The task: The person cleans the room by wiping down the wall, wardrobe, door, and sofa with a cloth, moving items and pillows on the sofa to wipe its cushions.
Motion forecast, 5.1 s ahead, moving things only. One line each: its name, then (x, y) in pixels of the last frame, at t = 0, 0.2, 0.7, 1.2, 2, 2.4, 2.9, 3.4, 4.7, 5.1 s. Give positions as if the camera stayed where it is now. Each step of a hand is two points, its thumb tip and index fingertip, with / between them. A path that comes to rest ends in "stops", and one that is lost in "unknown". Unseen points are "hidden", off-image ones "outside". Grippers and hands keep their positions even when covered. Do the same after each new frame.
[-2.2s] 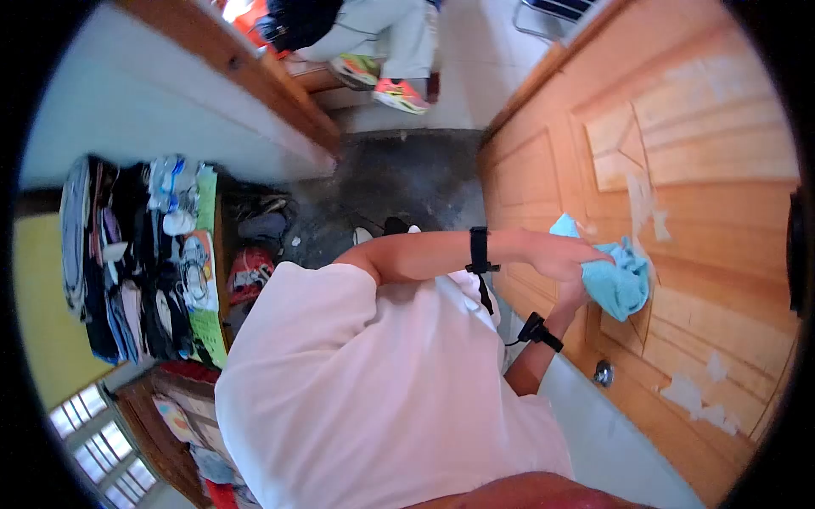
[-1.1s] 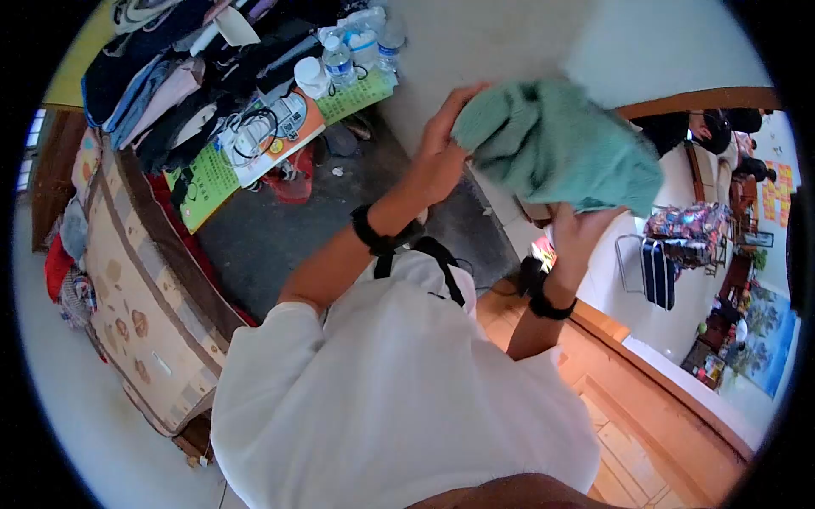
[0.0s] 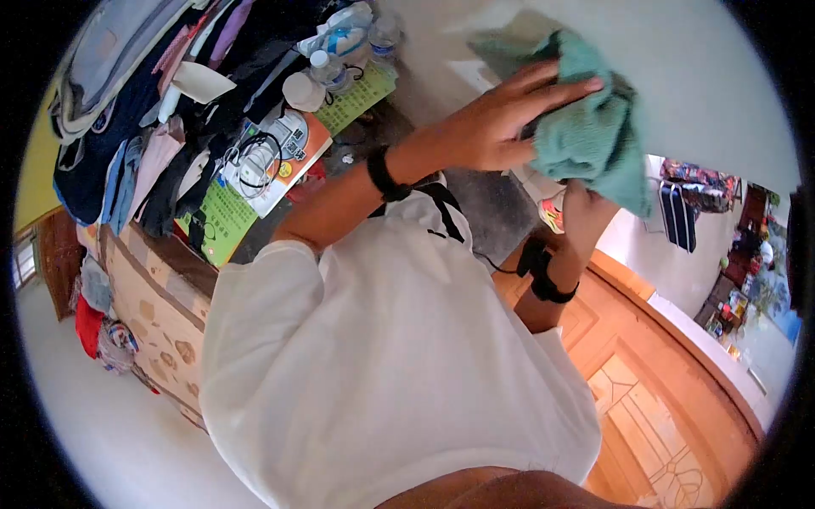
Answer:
green cleaning cloth: (586, 125) (578, 119) (577, 113) (534, 122) (481, 61) (538, 6) (477, 8) outside (460, 147) (327, 280)
left hand: (550, 136)/(592, 82) (539, 145)/(570, 103) (529, 116)/(557, 53) (493, 148)/(483, 143) (446, 82)/(466, 71) (486, 29)/outside (436, 30)/outside (428, 1)/outside (431, 203)/(416, 183) (332, 308)/(326, 284)
right hand: (568, 159)/(590, 137) (562, 151)/(579, 135) (573, 163)/(591, 144) (555, 91)/(563, 111) (477, 74)/(491, 72) (575, 60)/(593, 53) (508, 30)/(521, 35) outside (470, 140)/(479, 107) (328, 291)/(309, 258)

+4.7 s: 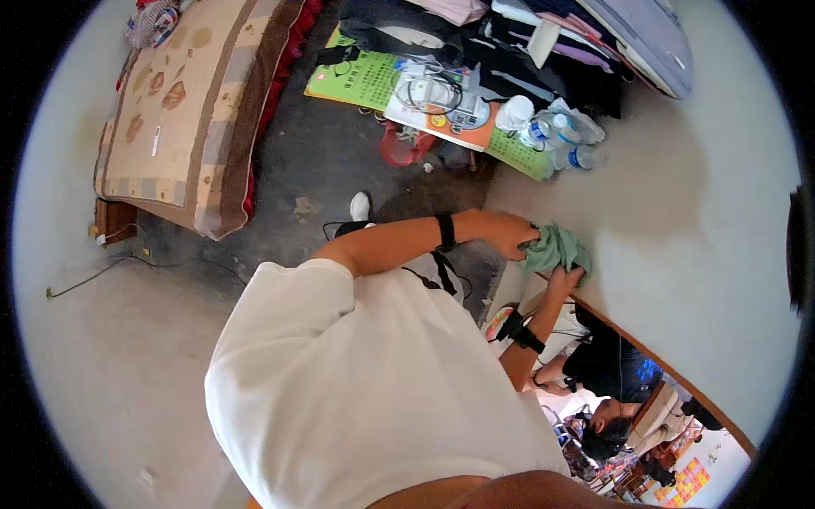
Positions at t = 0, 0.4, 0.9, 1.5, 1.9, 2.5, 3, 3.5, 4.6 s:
green cleaning cloth: (553, 251) (393, 202) (260, 101) (208, 49) outside outside outside outside outside
left hand: (515, 254)/(520, 234) (366, 220)/(385, 202) (208, 99)/(229, 82) (205, 39)/(214, 29) (253, 3)/outside outside outside outside outside
right hand: (553, 255)/(575, 248) (384, 207)/(403, 176) (312, 142)/(317, 113) (236, 77)/(224, 70) outside unknown

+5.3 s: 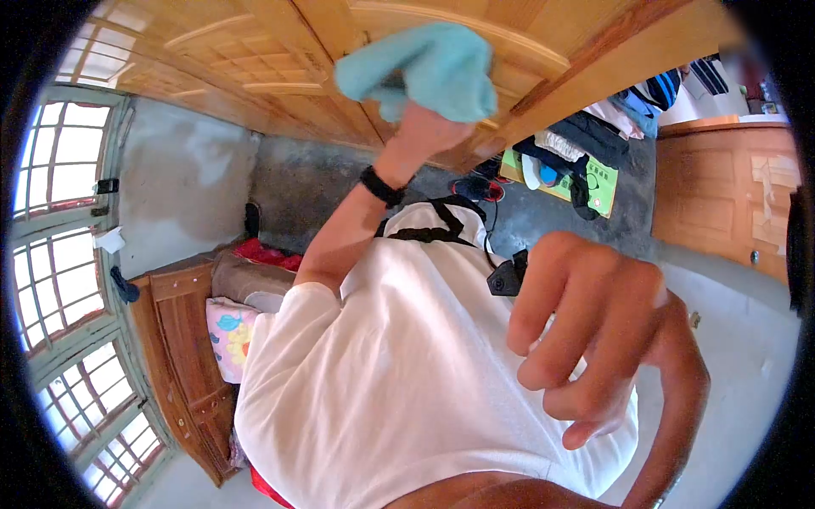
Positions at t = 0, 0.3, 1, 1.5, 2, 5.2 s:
green cleaning cloth: (427, 70) (491, 115) (464, 87) (536, 79) (560, 75) (600, 40)
left hand: (477, 96)/(469, 60) (513, 146)/(524, 118) (484, 123)/(494, 84) (517, 121)/(515, 72) (274, 269)/(272, 215) outside
right hand: (559, 434)/(626, 504) (530, 441)/(549, 501) (458, 142)/(457, 112) (522, 100)/(551, 70) (559, 64)/(625, 47) (683, 38)/outside

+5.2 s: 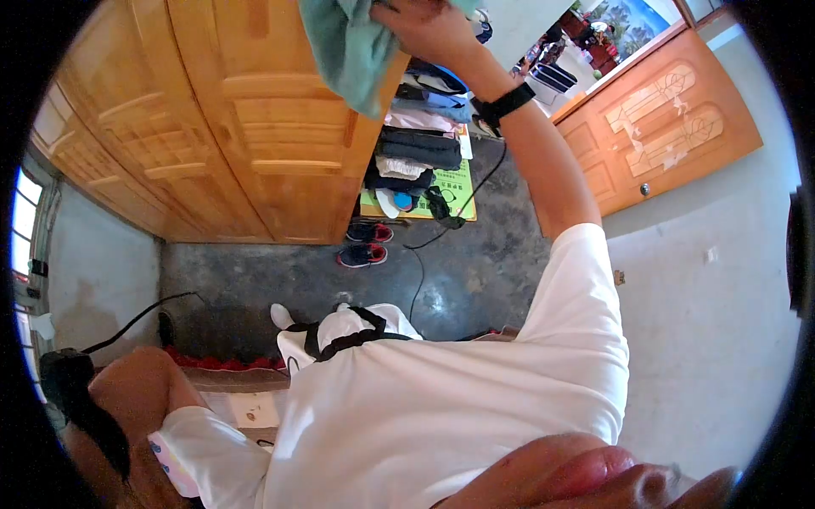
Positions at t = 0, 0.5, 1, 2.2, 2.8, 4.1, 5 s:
green cleaning cloth: (349, 46) (264, 24) (219, 34) (184, 26) (200, 58) (123, 92) (177, 174)
right hand: (400, 15)/outside outside outside (215, 0)/outside (220, 58)/(204, 28) (130, 119)/(130, 90) (188, 186)/(190, 173)

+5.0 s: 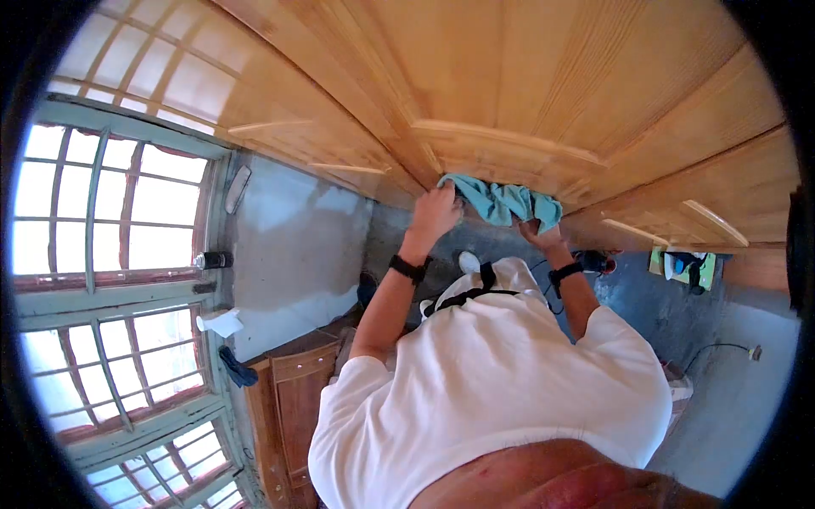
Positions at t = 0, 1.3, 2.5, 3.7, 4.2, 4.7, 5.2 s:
green cleaning cloth: (504, 202) (500, 231) (315, 167) (375, 153) (360, 155) (441, 142) (478, 160)
left hand: (456, 200)/(447, 183) (499, 207)/(502, 212) (305, 187)/(300, 173) (374, 173)/(387, 167) (347, 160)/(349, 170) (410, 140)/(407, 119) (447, 134)/(449, 116)
right hand: (516, 218)/(516, 199) (506, 215)/(505, 204) (315, 147)/(306, 146) (361, 143)/(363, 141) (354, 154)/(365, 141) (483, 173)/(491, 161) (515, 198)/(515, 185)

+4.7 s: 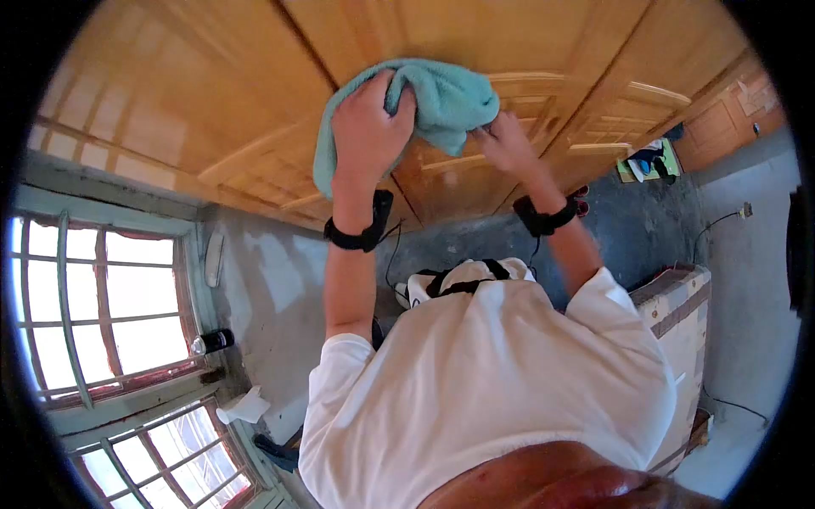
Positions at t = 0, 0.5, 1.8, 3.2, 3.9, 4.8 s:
green cleaning cloth: (427, 102) (458, 116) (655, 99) (672, 127) (679, 121) (680, 118)
left hand: (412, 90)/(402, 77) (431, 91)/(427, 77) (625, 117)/(624, 112) (673, 124)/(669, 123) (667, 117)/(657, 117) (686, 127)/(682, 101)
right hand: (466, 126)/(467, 116) (497, 145)/(490, 137) (669, 100)/(670, 92) (672, 125)/(670, 112) (691, 142)/(677, 128) (687, 135)/(676, 125)

